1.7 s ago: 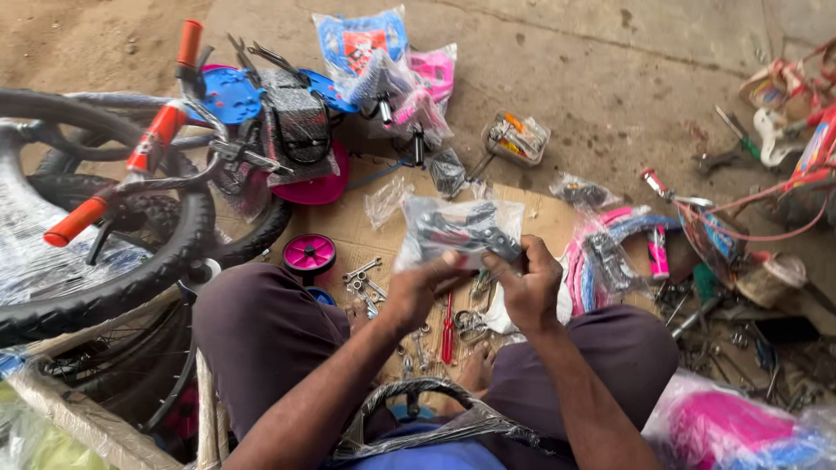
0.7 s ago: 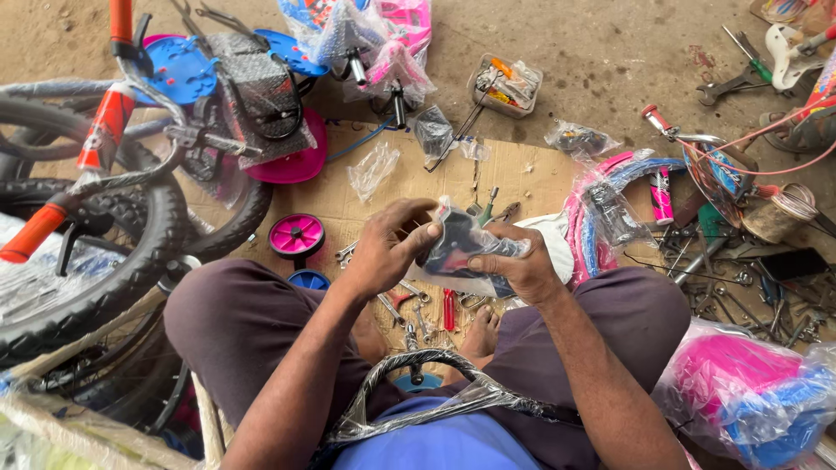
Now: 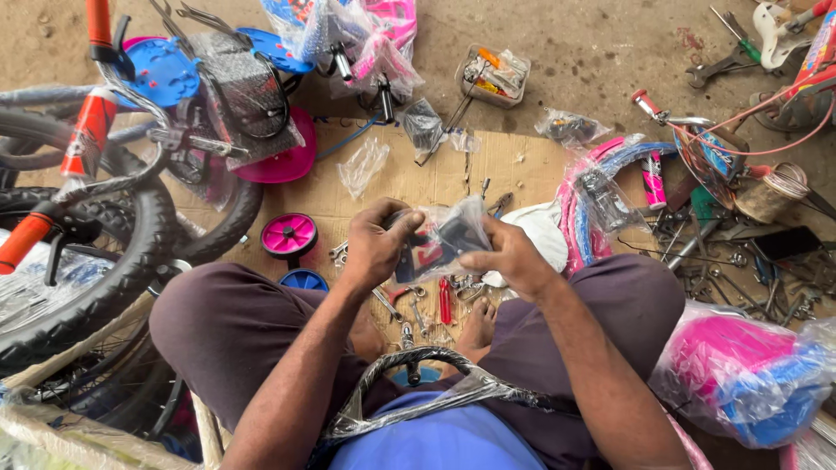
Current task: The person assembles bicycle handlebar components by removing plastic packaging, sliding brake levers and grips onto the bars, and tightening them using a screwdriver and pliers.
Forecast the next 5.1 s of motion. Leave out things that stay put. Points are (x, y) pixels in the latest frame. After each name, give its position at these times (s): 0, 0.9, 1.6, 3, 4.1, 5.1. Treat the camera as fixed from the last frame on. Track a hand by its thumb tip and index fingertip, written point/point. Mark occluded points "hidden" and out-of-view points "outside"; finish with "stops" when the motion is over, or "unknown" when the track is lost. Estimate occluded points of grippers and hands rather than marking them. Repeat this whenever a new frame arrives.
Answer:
plastic-wrapped black handlebar: (464, 390) (464, 390) (464, 390) (464, 390) (464, 390) (445, 308)
clear plastic bag with red print: (444, 242) (439, 255) (392, 214) (389, 206) (429, 202) (404, 192)
black brake lever: (434, 244) hidden (392, 220) (390, 208) (431, 212) (401, 193)
black brake lever: (462, 236) hidden hidden hidden hidden (424, 199)
large metal scissors: (469, 286) (469, 286) (456, 291) (498, 275) (443, 253) (633, 241)
left hand: (422, 221)/(419, 222) (437, 254)/(425, 240) (389, 218)/(373, 225) (390, 199)/(378, 204) (426, 221)/(416, 227) (447, 297)/(441, 285)
right hand: (463, 265)/(455, 231) (452, 240)/(447, 227) (460, 290)/(470, 288) (504, 271)/(494, 273) (479, 266)/(434, 280) (601, 274)/(638, 259)

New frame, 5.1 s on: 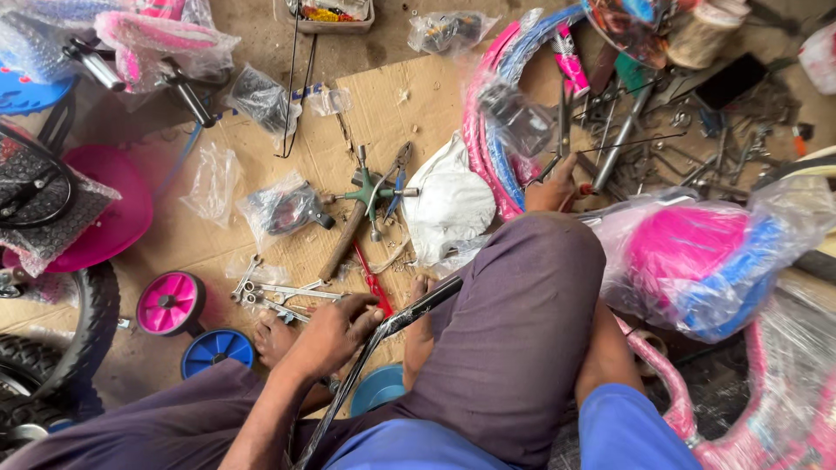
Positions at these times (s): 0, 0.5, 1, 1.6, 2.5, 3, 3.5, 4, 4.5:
plastic-wrapped black handlebar: (375, 339) (373, 326) (184, 289) stops
large metal scissors: (564, 141) (623, 102) (145, 371) outside outside (240, 363) (473, 201) (424, 297) (424, 297)
pair of pink handlebar grips: (529, 171) (558, 142) (369, 297) (272, 273) (314, 293) (297, 266) (246, 302) (277, 298) (307, 326)
small clear plastic bag: (529, 168) (560, 139) (369, 286) (272, 251) (313, 280) (293, 254) (256, 278) (286, 272) (295, 292)
left hand: (377, 316)/(369, 297) (376, 301)/(370, 289) (330, 299)/(353, 228) (245, 276)/(237, 234) (319, 294)/(312, 286) (286, 274)/(285, 248) (239, 309)/(233, 289) (254, 308)/(265, 280) (301, 302)/(293, 269)
right hand: (544, 187)/(576, 156) (582, 149)/(603, 125) (447, 265)/(420, 173) (448, 372)/(426, 321) (409, 358)/(399, 289) (355, 244)/(342, 195) (463, 187)/(469, 151) (405, 223)/(402, 206) (311, 311)/(297, 288)

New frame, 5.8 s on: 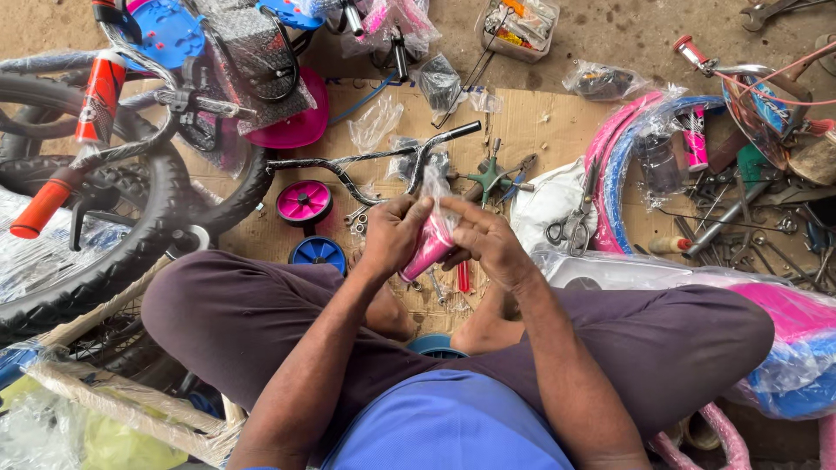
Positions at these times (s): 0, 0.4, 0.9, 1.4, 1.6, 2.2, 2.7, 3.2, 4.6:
black brake lever: (438, 166) (438, 166) (438, 166) (438, 166) (438, 166) (438, 166) (438, 166) hidden (494, 170)
pair of pink handlebar grips: (430, 245) (447, 222) (461, 242) (450, 218) (451, 217) (457, 218) (457, 216) (453, 225) (477, 226)
small clear plastic bag: (432, 215) (450, 209) (467, 216) (448, 209) (439, 211) (439, 204) (445, 202) (398, 174) hidden
left hand: (423, 196)/(424, 216) (436, 199)/(416, 207) (464, 233)/(457, 230) (436, 214)/(429, 205) (438, 213)/(425, 202) (433, 221)/(419, 215) (423, 221)/(422, 205) (365, 184)/(366, 192) (434, 199)/(440, 186)
right hand: (459, 229)/(440, 206) (458, 226)/(449, 206) (483, 211)/(452, 216) (468, 233)/(455, 210) (459, 237)/(447, 219) (454, 242)/(449, 220) (465, 235)/(459, 217) (462, 245)/(453, 221) (489, 185)/(506, 177)

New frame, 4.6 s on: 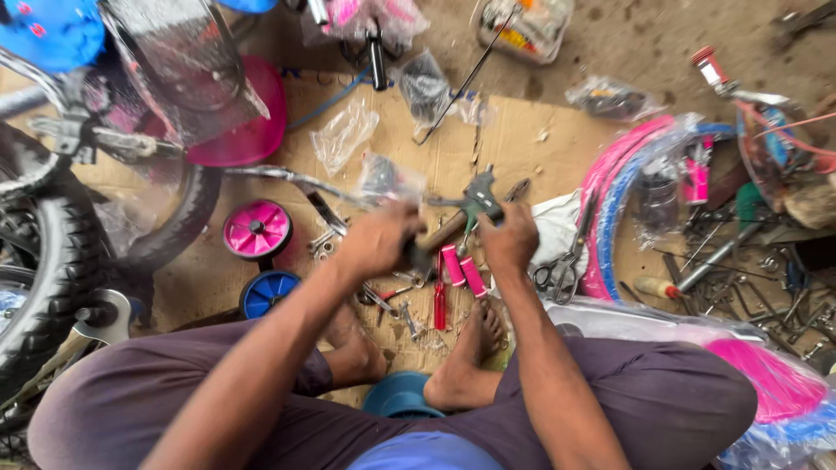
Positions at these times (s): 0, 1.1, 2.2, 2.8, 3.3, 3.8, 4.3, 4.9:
plastic-wrapped black handlebar: (359, 202) (279, 306) (258, 326) stops
clear plastic bag with red print: (388, 184) (385, 177) (406, 253) (400, 258) (318, 162) stops
black brake lever: (381, 180) (381, 172) (393, 259) (390, 290) (459, 239) (346, 249) (330, 219) (330, 214)
red screwdriver: (439, 298) (439, 298) (439, 298) (439, 298) (439, 298) (439, 298) (445, 271) (442, 324)
left hand: (413, 246)/(420, 231) (321, 367)/(341, 333) (391, 277)/(386, 264) (393, 290)/(387, 281) (330, 238)/(318, 231) (352, 246)/(364, 230) (333, 224)/(324, 200) (307, 221)/(319, 221)
right hand: (475, 215)/(494, 206) (407, 203)/(417, 183) (437, 273)/(428, 278) (409, 275)/(384, 255) (501, 231)/(451, 237) (343, 293)/(362, 218) (438, 289)/(454, 283) (464, 368)/(468, 323)

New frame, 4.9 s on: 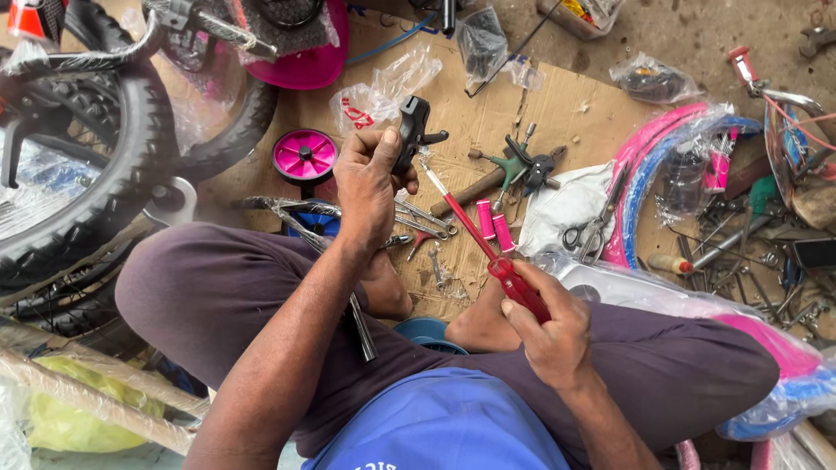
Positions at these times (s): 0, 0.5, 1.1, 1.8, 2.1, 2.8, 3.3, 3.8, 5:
plastic-wrapped black handlebar: (307, 228) (307, 228) (307, 228) (307, 228) (307, 228) (327, 247) (357, 190) (342, 173) (345, 163)
black brake lever: (413, 131) (420, 136) (446, 143) (440, 158) (438, 159) (518, 244) (579, 244) (489, 181) (471, 145)
red screwdriver: (494, 258) (493, 258) (519, 255) (515, 268) (509, 250) (456, 236) stops
left hand: (388, 135)/(393, 140) (397, 138)/(398, 143) (429, 158)/(422, 159) (422, 164)/(419, 164) (429, 167)/(419, 168) (354, 335)/(377, 307) (461, 212)/(452, 202) (422, 191)/(414, 180) (420, 162)/(419, 144)
right hand: (508, 302)/(518, 261) (509, 302)/(520, 262) (548, 299)/(536, 273) (548, 292)/(537, 269) (512, 268)/(521, 239) (530, 231)/(503, 215) (559, 246)/(553, 209) (482, 164)/(459, 165) (466, 189)/(478, 165)

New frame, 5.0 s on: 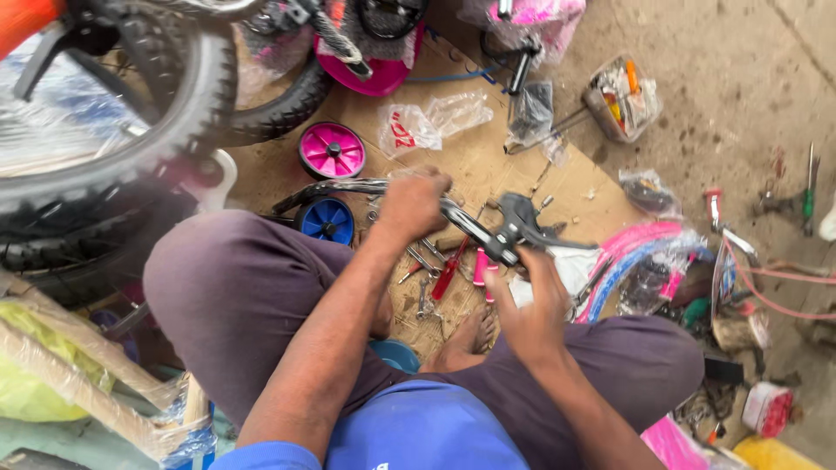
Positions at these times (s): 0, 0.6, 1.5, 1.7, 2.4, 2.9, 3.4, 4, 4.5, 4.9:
plastic-wrapped black handlebar: (370, 187) (397, 212) (400, 221) (392, 235) (418, 234) (427, 212) (417, 215) (404, 234) (485, 174) (455, 213)
black brake lever: (517, 225) (534, 252) (523, 218) (505, 217) (513, 230) (544, 234) (516, 238) (514, 223) (537, 77) (403, 143)
black brake lever: hidden hidden hidden hidden hidden hidden hidden hidden (524, 231) (579, 209)
left hand: (443, 209)/(448, 192) (491, 228)/(477, 224) (474, 225)/(467, 214) (462, 221)/(458, 214) (475, 239)/(473, 232) (493, 249)/(488, 227) (496, 243)/(480, 222) (486, 232)/(479, 212) (477, 204)/(466, 170) (507, 252)/(493, 244)
right hand: (503, 264)/(516, 243) (537, 280)/(521, 221) (511, 246)/(489, 200) (508, 235)/(478, 200) (569, 268)/(601, 215) (524, 263)/(537, 209) (514, 259)/(516, 196) (513, 259)/(523, 183) (535, 231)/(546, 239) (607, 239)/(592, 225)

